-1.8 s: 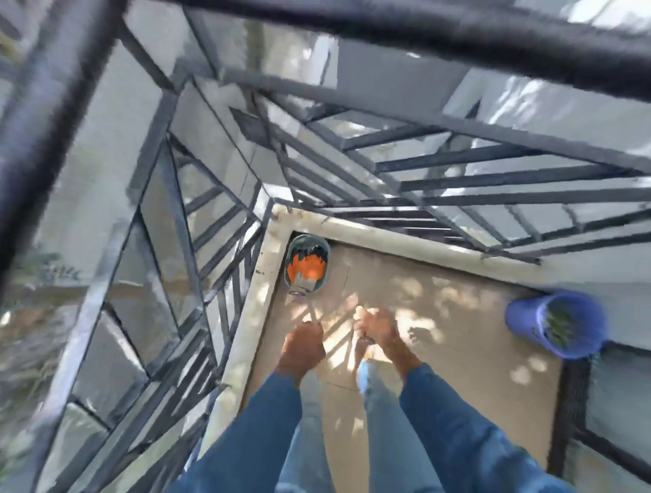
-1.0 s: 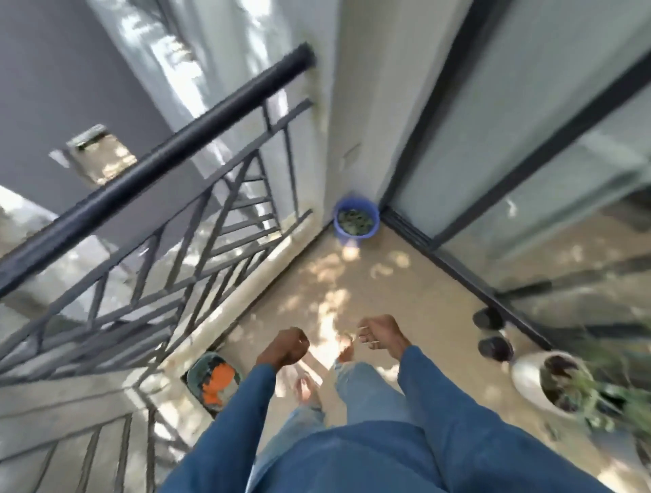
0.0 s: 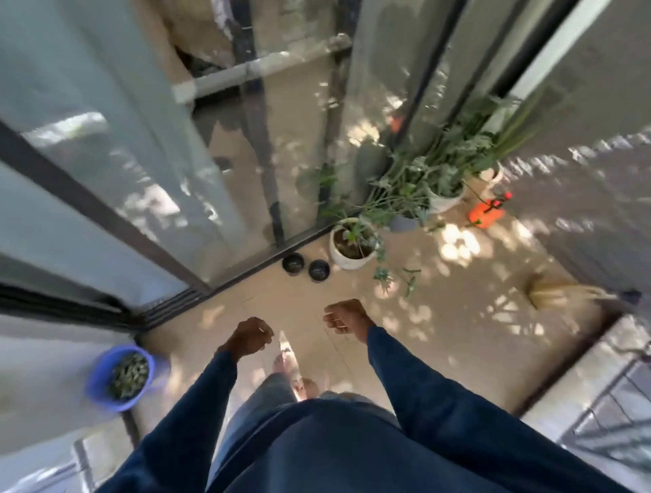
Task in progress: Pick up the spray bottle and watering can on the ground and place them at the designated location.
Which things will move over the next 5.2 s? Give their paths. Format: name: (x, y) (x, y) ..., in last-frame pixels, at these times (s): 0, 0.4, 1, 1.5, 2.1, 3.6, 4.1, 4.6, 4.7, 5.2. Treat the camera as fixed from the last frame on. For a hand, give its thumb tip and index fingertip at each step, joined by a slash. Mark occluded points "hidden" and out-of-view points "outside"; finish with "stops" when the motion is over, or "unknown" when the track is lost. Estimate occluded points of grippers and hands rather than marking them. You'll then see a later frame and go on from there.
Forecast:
orange spray bottle: (487, 212) (487, 212) (487, 212) (487, 212) (487, 212) (487, 212) (487, 212) (485, 216) (491, 216) (524, 208)
beige watering can: (554, 294) (554, 294) (554, 294) (554, 294) (554, 294) (551, 274) (518, 250) (515, 251) (518, 248) (545, 234)
left hand: (264, 339)/(268, 340) (326, 306)/(327, 307) (472, 307)/(452, 307) (545, 274)/(539, 275) (625, 242)/(621, 242) (529, 237)/(522, 240) unknown
right hand: (326, 312)/(326, 314) (395, 311)/(391, 314) (517, 337)/(509, 339) (614, 308)/(603, 304) outside (568, 262)/(569, 262) (537, 236)/(536, 239) (533, 236)/(532, 237) (536, 232)/(536, 233) (570, 220)/(569, 218)

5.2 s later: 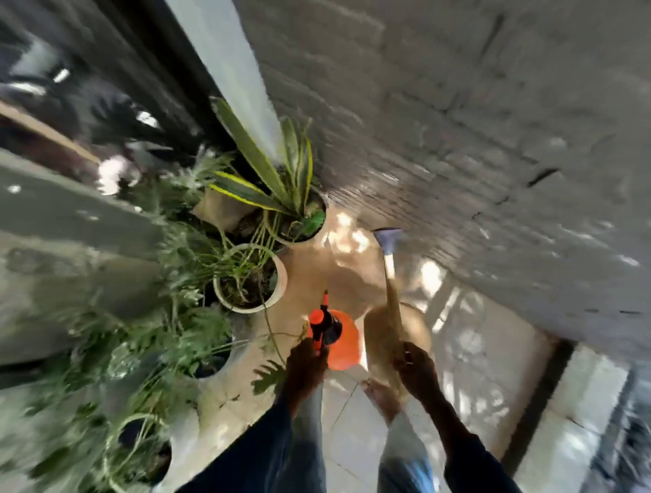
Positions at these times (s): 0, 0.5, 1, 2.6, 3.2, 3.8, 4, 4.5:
orange spray bottle: (334, 336) (293, 473) outside outside outside outside outside outside
beige watering can: (397, 338) (351, 413) outside outside outside outside stops
left hand: (324, 346)/(317, 353) outside outside outside outside outside outside outside
right hand: (399, 364)/(400, 354) (361, 451)/(343, 437) outside outside outside outside outside outside

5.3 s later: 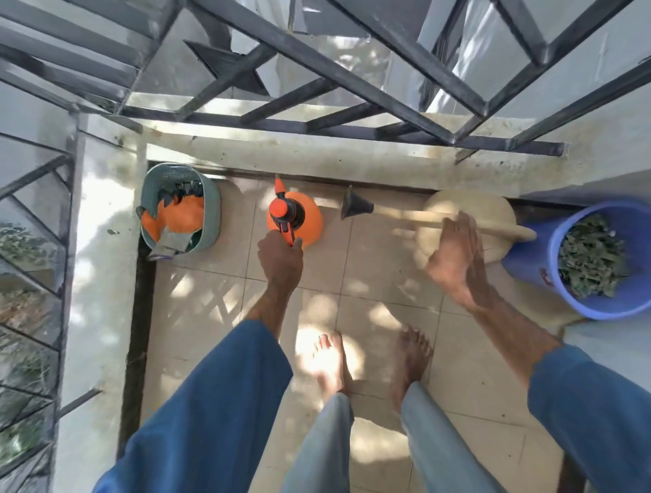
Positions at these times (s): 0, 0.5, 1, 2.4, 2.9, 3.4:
left hand: (301, 237)/(288, 244) (290, 250)/(275, 246) (323, 333)/(313, 327) outside outside outside

